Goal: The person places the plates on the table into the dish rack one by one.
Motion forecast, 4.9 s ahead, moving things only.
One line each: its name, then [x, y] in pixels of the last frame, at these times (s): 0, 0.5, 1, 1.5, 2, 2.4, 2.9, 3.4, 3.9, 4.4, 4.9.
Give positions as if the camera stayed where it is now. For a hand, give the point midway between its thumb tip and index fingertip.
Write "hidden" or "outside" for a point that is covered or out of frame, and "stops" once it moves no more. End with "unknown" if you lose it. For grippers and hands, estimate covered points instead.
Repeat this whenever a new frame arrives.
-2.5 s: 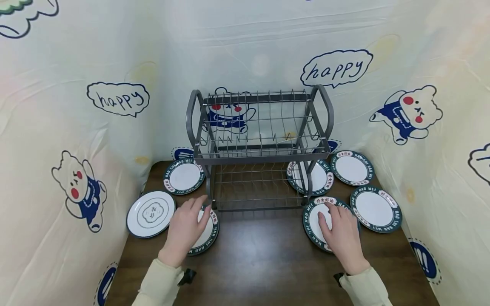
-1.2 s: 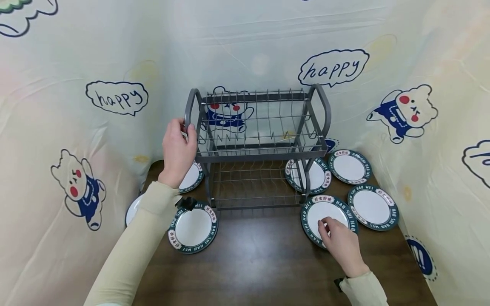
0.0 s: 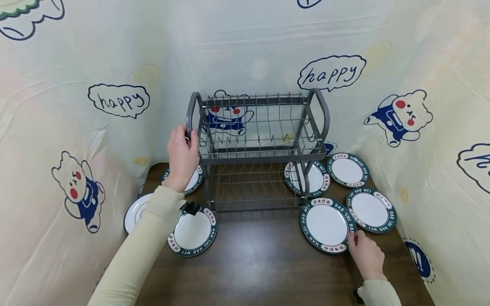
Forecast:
white plate with green lettered rim: [328, 225] [328, 225] [329, 225] [328, 225] [332, 226] [338, 226] [347, 220] [353, 212] [361, 209] [367, 203] [366, 182]
left hand: [186, 132] [186, 132] [186, 132] [186, 132] [186, 132] [186, 132] [186, 132] [186, 136] [186, 147] [187, 152] [188, 151]
right hand: [348, 239] [349, 244] [345, 245] [344, 243] [347, 245] [355, 247] [366, 242] [377, 235] [390, 231] [399, 222] [402, 199]

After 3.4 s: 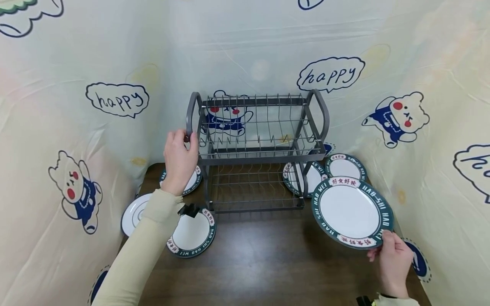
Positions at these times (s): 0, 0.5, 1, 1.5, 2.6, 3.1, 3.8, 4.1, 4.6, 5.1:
white plate with green lettered rim: [353, 212] [361, 209] [367, 202] [366, 182] [363, 134] [360, 112] [349, 93] [343, 90] [334, 90] [325, 95]
left hand: [185, 136] [186, 147] [187, 152] [187, 151] [184, 149] [185, 143] stops
right hand: [375, 235] [389, 231] [398, 222] [401, 199] [401, 143] [397, 119] [381, 92] [373, 88] [358, 86] [345, 91]

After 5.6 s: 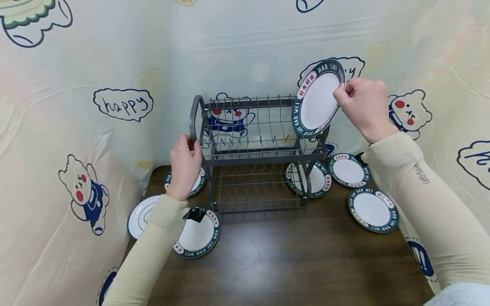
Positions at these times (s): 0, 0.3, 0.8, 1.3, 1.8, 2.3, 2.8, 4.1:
right hand: [338, 92] [338, 91] [331, 91] [330, 93] [326, 95] [334, 95] [352, 124] [373, 186]

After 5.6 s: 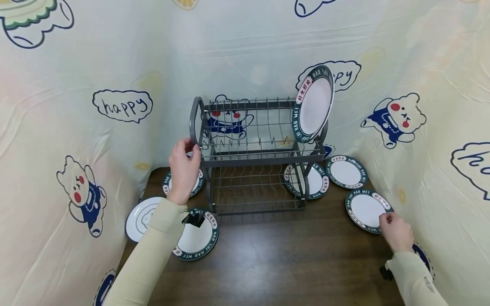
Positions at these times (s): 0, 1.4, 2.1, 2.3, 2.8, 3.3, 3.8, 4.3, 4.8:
smaller white plate with green lettered rim: [370, 211] [371, 212] [371, 212] [371, 211] [372, 213] [371, 215] [372, 206] [370, 195] [369, 186]
right hand: [380, 220] [376, 235] [374, 237] [374, 236] [376, 237] [376, 236] [379, 227] [379, 217] [382, 208]

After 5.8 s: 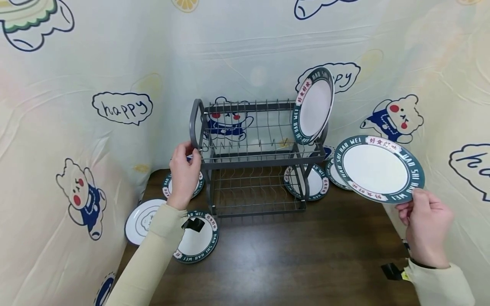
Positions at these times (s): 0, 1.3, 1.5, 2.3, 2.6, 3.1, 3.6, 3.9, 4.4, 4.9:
smaller white plate with green lettered rim: [379, 169] [392, 122] [383, 111] [341, 90] [329, 91] [319, 94] [309, 103] [302, 108] [295, 111] [297, 108]
right hand: [402, 191] [432, 140] [424, 124] [374, 91] [358, 89] [341, 83] [328, 91] [317, 95] [305, 96] [306, 94]

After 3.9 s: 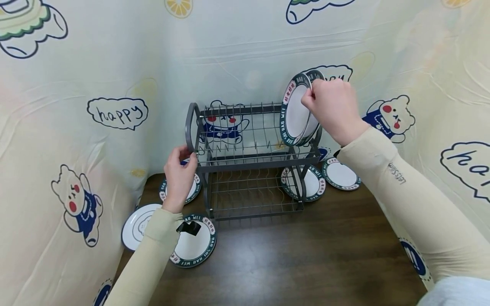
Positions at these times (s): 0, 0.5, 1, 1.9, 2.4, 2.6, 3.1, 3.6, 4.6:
right hand: [310, 97] [298, 98] [299, 96] [295, 98] [301, 104] [303, 105] [306, 106] [305, 102] [327, 137]

